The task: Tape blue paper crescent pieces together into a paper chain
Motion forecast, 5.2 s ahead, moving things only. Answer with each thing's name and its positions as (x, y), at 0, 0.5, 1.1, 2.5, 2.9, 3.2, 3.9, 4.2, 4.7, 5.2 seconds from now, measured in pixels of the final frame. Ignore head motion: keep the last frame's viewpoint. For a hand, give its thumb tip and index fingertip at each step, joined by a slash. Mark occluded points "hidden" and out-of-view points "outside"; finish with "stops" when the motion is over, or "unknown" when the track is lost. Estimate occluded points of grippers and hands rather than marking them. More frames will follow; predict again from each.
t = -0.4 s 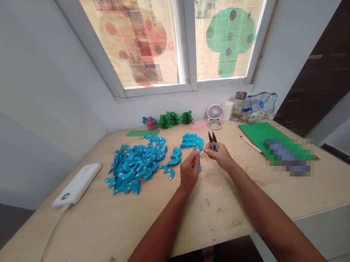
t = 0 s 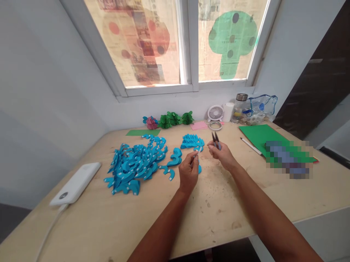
small thread snips: (217, 142) (204, 153) (202, 152) (202, 152) (201, 153) (201, 154) (201, 154) (201, 152) (204, 150) (206, 149)
left hand: (197, 158)/(198, 153) (195, 154)/(196, 152) (196, 155)/(196, 153) (195, 155)/(195, 153) (194, 155)/(193, 153) (191, 153)/(191, 151) (192, 153)/(191, 150) (193, 153)/(191, 150) (199, 157)/(200, 152) (199, 157)/(197, 150)
right hand: (210, 146)/(210, 148) (204, 149)/(200, 160) (202, 149)/(201, 160) (198, 155)/(198, 159) (197, 155)/(200, 159) (196, 157)/(199, 160) (196, 156)/(197, 159) (198, 154)/(200, 159) (199, 154)/(200, 154) (201, 153)/(203, 155)

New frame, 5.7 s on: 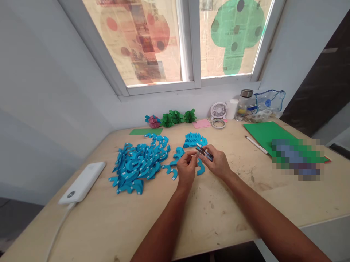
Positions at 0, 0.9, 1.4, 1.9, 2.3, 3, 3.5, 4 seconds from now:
right hand: (200, 156)/(202, 151) (201, 156)/(204, 158) (201, 156)/(204, 159) (201, 155)/(204, 158) (201, 154)/(205, 157) (200, 156)/(203, 159) stops

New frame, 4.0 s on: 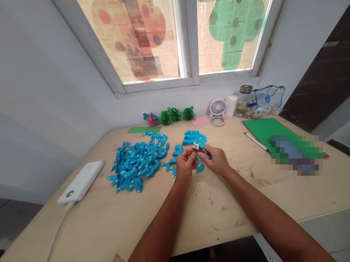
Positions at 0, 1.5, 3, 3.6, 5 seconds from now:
small thread snips: (202, 151) (206, 149) (204, 150) (203, 150) (215, 141)
left hand: (197, 152)/(196, 151) (201, 153)/(201, 151) (199, 152)/(197, 151) (198, 152)/(196, 152) (223, 151)/(223, 153)
right hand: (199, 154)/(201, 155) (201, 152)/(205, 155) (200, 153)/(204, 157) (199, 154)/(201, 156) (212, 143)/(216, 144)

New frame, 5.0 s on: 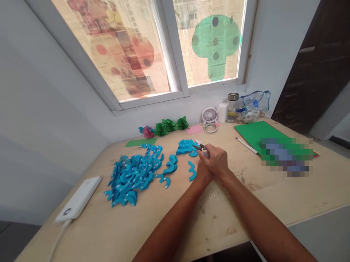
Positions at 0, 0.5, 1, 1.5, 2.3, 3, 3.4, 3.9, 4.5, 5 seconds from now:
small thread snips: (203, 149) (193, 156) (190, 160) (192, 158) (190, 165) stops
left hand: (213, 158)/(213, 160) (187, 162)/(188, 160) (185, 161)/(185, 163) (174, 159)/(173, 158) (178, 158)/(180, 159) (178, 158)/(181, 159) (174, 158)/(177, 158) (178, 161)/(178, 159) stops
right hand: (199, 151)/(204, 152) (191, 159)/(198, 159) (187, 163)/(193, 162) (190, 163)/(195, 162) (188, 169)/(191, 165) stops

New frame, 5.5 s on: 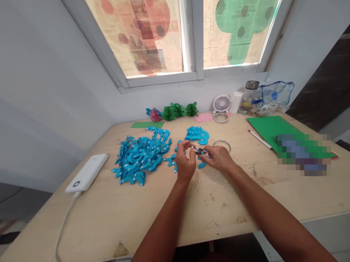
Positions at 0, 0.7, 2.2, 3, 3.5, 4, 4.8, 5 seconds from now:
small thread snips: (203, 152) (203, 153) (203, 152) (208, 148) (221, 143) (221, 143) (225, 147) (225, 147)
blue paper double-crescent piece: (202, 161) (202, 161) (202, 161) (202, 161) (202, 161) (202, 161) (197, 156) (196, 157)
right hand: (201, 156)/(204, 154) (200, 157)/(204, 154) (201, 156)/(204, 154) (206, 151)/(210, 151) (220, 145)/(224, 147) (221, 146)/(225, 147) (204, 157)/(206, 158) (203, 160)/(205, 160)

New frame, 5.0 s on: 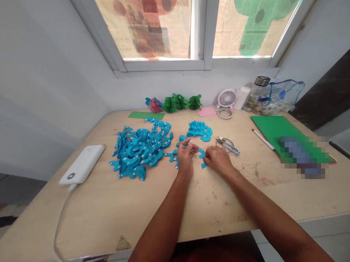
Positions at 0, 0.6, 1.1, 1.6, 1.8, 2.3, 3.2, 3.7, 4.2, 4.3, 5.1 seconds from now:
left hand: (192, 143)/(190, 140) (189, 143)/(188, 140) (190, 143)/(188, 140) (190, 144)/(189, 139) (191, 143)/(191, 139) (188, 143)/(189, 140) (188, 143)/(188, 139) (190, 143)/(191, 140) (194, 143)/(193, 140) (194, 143)/(193, 140) (199, 145)/(199, 142)
right hand: (206, 158)/(207, 158) (206, 158)/(206, 156) (206, 158)/(206, 158) (206, 158)/(206, 158) (206, 158)/(205, 159) (202, 156)/(204, 153) (203, 153)/(205, 155) (206, 149)/(205, 149) (208, 149)/(205, 149) (207, 149)/(205, 150) (207, 147)/(207, 148)

